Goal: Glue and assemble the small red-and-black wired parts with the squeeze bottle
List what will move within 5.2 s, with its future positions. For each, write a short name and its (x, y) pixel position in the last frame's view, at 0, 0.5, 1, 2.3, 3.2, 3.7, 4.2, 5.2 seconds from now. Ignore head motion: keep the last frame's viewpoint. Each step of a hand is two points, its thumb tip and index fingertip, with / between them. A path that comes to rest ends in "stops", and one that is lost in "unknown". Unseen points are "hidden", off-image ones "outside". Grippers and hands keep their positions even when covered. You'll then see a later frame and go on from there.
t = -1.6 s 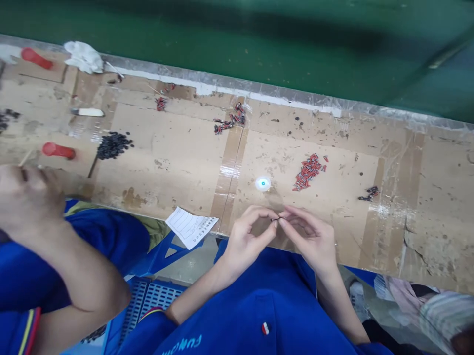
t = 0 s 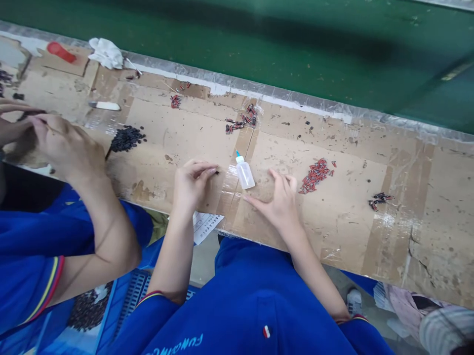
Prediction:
clear squeeze glue bottle with blue tip: (244, 173) (270, 181) (314, 213) (304, 209) (306, 209) (274, 196) stops
small black plastic part: (217, 172) (225, 181) (273, 206) (273, 206) (273, 206) (255, 198) (252, 197) (278, 220)
small red patterned part: hidden hidden hidden hidden hidden hidden (301, 191) (287, 222)
left hand: (213, 168)/(217, 167) (223, 180)/(227, 180) (271, 208)/(275, 203) (269, 207)/(267, 196) (269, 208)/(267, 196) (253, 202)/(250, 198) (247, 200)/(247, 197) (270, 222)/(278, 220)
right hand: (241, 196)/(263, 170) (261, 188)/(269, 172) (309, 208)/(310, 208) (300, 204)/(300, 210) (305, 204)/(304, 211) (265, 201)/(285, 200) (305, 193)/(300, 192) (293, 224)/(289, 210)

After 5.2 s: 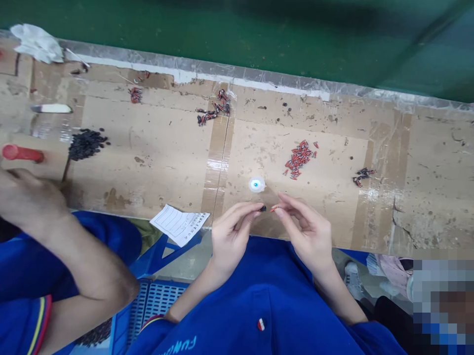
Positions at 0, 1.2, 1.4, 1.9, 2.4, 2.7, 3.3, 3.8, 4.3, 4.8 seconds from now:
clear squeeze glue bottle with blue tip: (256, 183) (256, 183) (256, 183) (256, 183) (256, 183) (256, 183) (289, 190) (311, 195) (294, 192) (292, 192)
small black plastic part: (263, 208) (266, 214) (268, 212) (272, 214) (352, 189) stops
small red patterned part: (273, 208) (271, 214) (272, 211) (277, 210) (347, 189) stops
small black plastic part: hidden hidden (133, 150) (133, 150) (133, 150) (138, 147) (252, 190) (260, 194) stops
left hand: (256, 211)/(263, 208) (272, 219)/(268, 215) (274, 218)/(268, 213) (272, 217)/(267, 204) (138, 154)/(127, 149) (144, 139)/(141, 144) (250, 191)/(251, 189) (258, 199)/(258, 191) stops
right hand: (278, 210)/(273, 196) (270, 216)/(271, 210) (271, 215)/(271, 208) (276, 214)/(272, 206) (345, 183)/(359, 174) (257, 195)/(271, 165) (275, 204)/(289, 185) (321, 189)/(300, 184) (292, 190)/(293, 190) (289, 188)/(290, 190)

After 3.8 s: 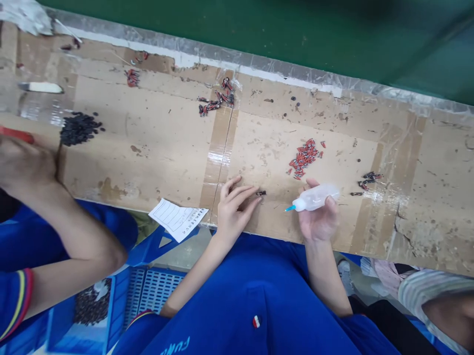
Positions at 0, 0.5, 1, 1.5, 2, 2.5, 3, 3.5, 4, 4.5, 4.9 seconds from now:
clear squeeze glue bottle with blue tip: (315, 198) (297, 193) (294, 193) (296, 192) (294, 193) (312, 191) (266, 178) stops
small red patterned part: hidden hidden hidden hidden hidden hidden hidden (298, 177) (284, 192) (268, 197) (267, 203)
left hand: (258, 198)/(260, 189) (257, 196)/(258, 185) (257, 196)/(259, 187) (258, 196)/(258, 187) (257, 195)/(258, 187) (259, 196)/(259, 188) (258, 197)/(258, 191) (259, 197)/(259, 192) (259, 198)/(261, 194) (256, 199)/(260, 195) (260, 206)/(260, 199)
right hand: (326, 192)/(303, 185) (296, 191)/(296, 191) (292, 189)/(292, 190) (295, 189)/(295, 191) (293, 189)/(293, 191) (308, 190)/(310, 189) (264, 187)/(280, 181) (304, 175)/(303, 177) (284, 194)/(287, 182) (277, 201)/(263, 197) (267, 205)/(265, 205)

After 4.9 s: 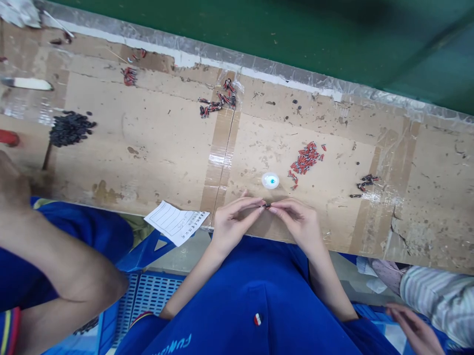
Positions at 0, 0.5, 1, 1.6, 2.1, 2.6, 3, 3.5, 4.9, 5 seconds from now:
clear squeeze glue bottle with blue tip: (270, 180) (270, 180) (270, 180) (270, 180) (270, 180) (270, 180) (270, 180) (270, 180) (311, 205) (307, 205)
small black plastic part: (265, 205) (266, 209) (265, 212) (267, 211) (271, 212) (271, 216) (285, 205) (366, 201) (364, 204) (364, 204)
small red patterned part: (270, 206) (270, 209) (269, 212) (270, 211) (276, 212) (274, 214) (290, 206) (362, 200) (358, 202) (358, 202)
small black plastic part: hidden hidden (152, 151) (152, 151) (152, 151) (152, 151) (152, 151) (152, 146) (271, 197) (271, 196)
left hand: (262, 209)/(263, 201) (263, 214)/(262, 203) (266, 216)/(262, 204) (269, 215)/(260, 203) (275, 217)/(264, 202) (265, 215)/(272, 216) (263, 217)/(273, 214) (148, 148)/(148, 141) (263, 198)/(267, 194) (263, 198)/(265, 193)
right hand: (270, 208)/(268, 208) (269, 213)/(268, 211) (268, 213)/(267, 212) (271, 214)/(267, 211) (275, 214)/(272, 212) (272, 217)/(269, 215) (291, 211)/(290, 209) (346, 199)/(364, 187) (306, 204)/(304, 199) (302, 200)/(301, 200)

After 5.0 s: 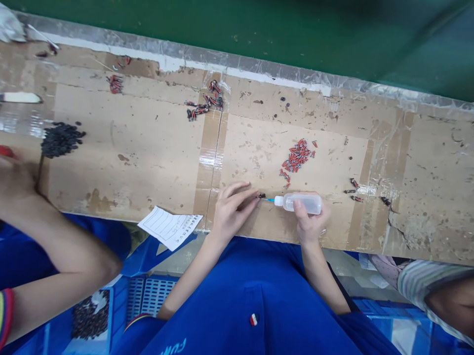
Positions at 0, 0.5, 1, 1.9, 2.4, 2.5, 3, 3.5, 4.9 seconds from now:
clear squeeze glue bottle with blue tip: (299, 203) (295, 199) (294, 198) (294, 198) (307, 199) (312, 195) (251, 163) (247, 159) (247, 159)
small red patterned part: hidden hidden hidden hidden hidden hidden hidden (288, 182) (266, 203)
left hand: (256, 197)/(258, 193) (256, 197)/(258, 192) (257, 197)/(258, 192) (256, 197)/(257, 192) (256, 197)/(258, 192) (257, 197)/(258, 193) (255, 199)/(257, 192) (255, 199)/(259, 192) (259, 206)/(264, 205)
right hand: (293, 198)/(294, 198) (288, 193)/(290, 197) (289, 192)/(289, 196) (290, 192)/(289, 197) (307, 193)/(303, 196) (308, 193)/(308, 190) (241, 169)/(258, 162) (285, 185)/(289, 186) (266, 203)/(281, 172)

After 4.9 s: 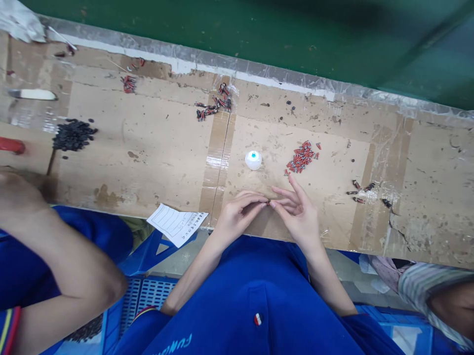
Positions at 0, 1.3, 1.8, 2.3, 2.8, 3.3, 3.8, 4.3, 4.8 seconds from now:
clear squeeze glue bottle with blue tip: (253, 160) (253, 160) (253, 160) (255, 158) (304, 182) (306, 192) (295, 191) stops
small black plastic part: (267, 202) (272, 199) (348, 181) (343, 184) stops
small red patterned part: (271, 202) (277, 199) (352, 183) (347, 188) stops
small black plastic part: hidden hidden (137, 145) (141, 146) (259, 190) (261, 192) stops
left hand: (264, 205)/(269, 204) (274, 203)/(263, 187) (162, 154)/(163, 146) (145, 145)/(151, 145) (259, 189)/(260, 189) (257, 194)/(261, 190) stops
right hand: (271, 202)/(286, 172) (277, 204)/(281, 192) (351, 184)/(363, 176) (248, 167)/(257, 154) (306, 187)/(303, 178) (299, 193)/(302, 186) (289, 189)/(290, 193) stops

